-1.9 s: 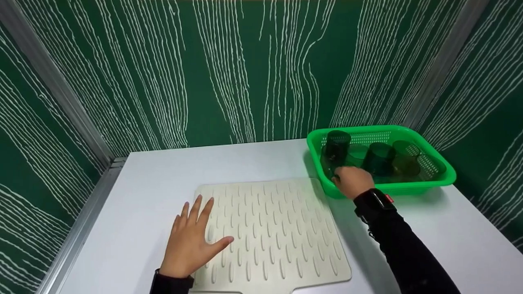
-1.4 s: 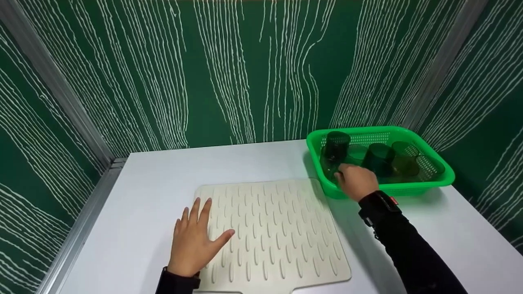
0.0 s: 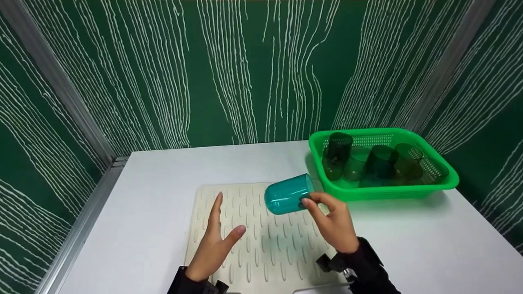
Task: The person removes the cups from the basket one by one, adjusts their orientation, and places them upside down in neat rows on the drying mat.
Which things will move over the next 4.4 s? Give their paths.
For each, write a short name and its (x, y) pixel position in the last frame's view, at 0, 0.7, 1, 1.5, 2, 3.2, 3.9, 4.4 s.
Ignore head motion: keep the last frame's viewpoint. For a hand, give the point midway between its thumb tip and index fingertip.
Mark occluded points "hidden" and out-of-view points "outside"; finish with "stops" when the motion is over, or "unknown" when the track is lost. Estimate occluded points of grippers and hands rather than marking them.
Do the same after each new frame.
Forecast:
teal translucent cup: (289, 194) (266, 211) (262, 216) (261, 210) (238, 192) (219, 193) stops
left hand: (242, 205) (257, 203) (255, 200) (258, 197) (239, 178) (237, 179) (240, 178) (240, 167)
right hand: (314, 200) (294, 218) (291, 222) (294, 218) (318, 198) (312, 206) stops

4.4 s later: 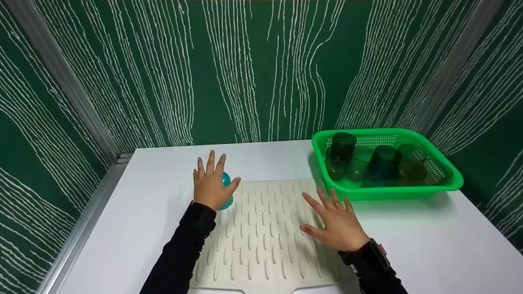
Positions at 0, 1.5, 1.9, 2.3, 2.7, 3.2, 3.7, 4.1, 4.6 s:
left hand: (243, 165) (243, 208) (245, 209) unknown
right hand: (313, 208) (313, 207) (314, 204) (316, 184) (334, 153) (343, 157) (347, 171) (348, 170) (351, 158)

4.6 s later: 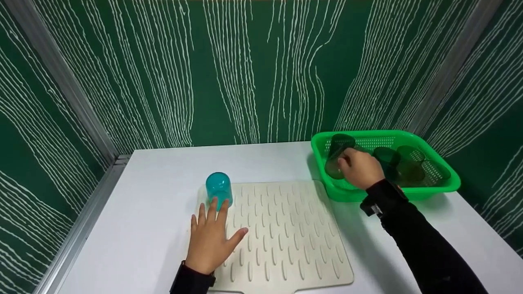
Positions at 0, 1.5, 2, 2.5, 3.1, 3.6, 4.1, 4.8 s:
amber translucent cup: (340, 163) (287, 201) (277, 205) (278, 204) (274, 189) (267, 178) (265, 185) (265, 189)
left hand: (248, 212) (269, 201) (276, 192) (284, 194) (281, 178) (282, 168) (282, 177) (282, 181)
right hand: (351, 159) (310, 205) (301, 211) (301, 210) (316, 199) (333, 196) (334, 198) (328, 201)

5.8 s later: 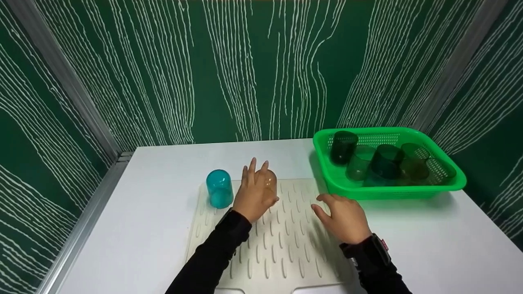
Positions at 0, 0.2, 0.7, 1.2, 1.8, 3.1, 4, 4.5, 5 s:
teal translucent cup: (381, 174) (381, 174) (381, 174) (381, 174) (381, 174) hidden (379, 177) (375, 176) (358, 165)
left hand: (282, 178) (280, 182) (279, 192) (261, 202) (250, 210) (252, 222) (253, 221) (253, 219) (252, 215)
right hand: (325, 201) (325, 202) (326, 202) (325, 203) (324, 203) (381, 170) (386, 182) (386, 175) (374, 167)

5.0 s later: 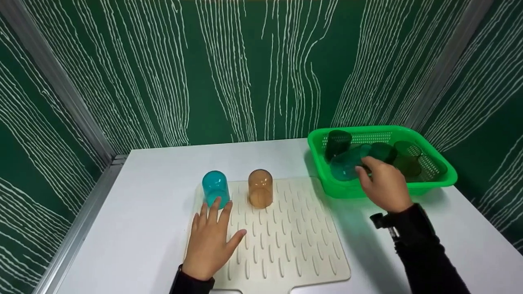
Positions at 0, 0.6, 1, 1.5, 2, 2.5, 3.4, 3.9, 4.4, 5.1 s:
teal translucent cup: (352, 163) (314, 185) (305, 192) (280, 208) (268, 216) (265, 218) (268, 217) (288, 204) (299, 198) (304, 188)
left hand: (249, 215) (253, 213) (258, 210) (262, 203) (261, 202) (262, 203) (269, 202) (294, 189) (316, 187) (325, 181)
right hand: (368, 165) (333, 192) (324, 201) (304, 222) (291, 229) (289, 230) (332, 196) (343, 192) (344, 190) (348, 191)

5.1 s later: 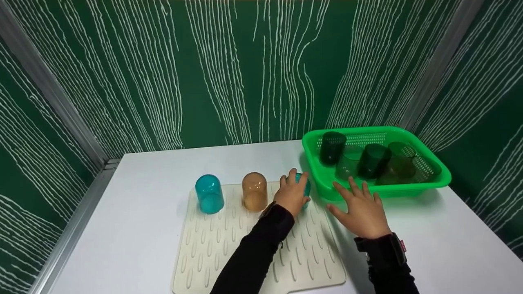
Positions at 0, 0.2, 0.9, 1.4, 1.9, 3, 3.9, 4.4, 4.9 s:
smoky gray translucent cup: (349, 163) (349, 163) (349, 163) (349, 163) (349, 163) (347, 163) (349, 168) (340, 151) (298, 184)
left hand: (320, 184) (319, 182) (302, 186) (234, 202) (213, 208) (211, 218) (212, 219) (215, 219) (227, 213)

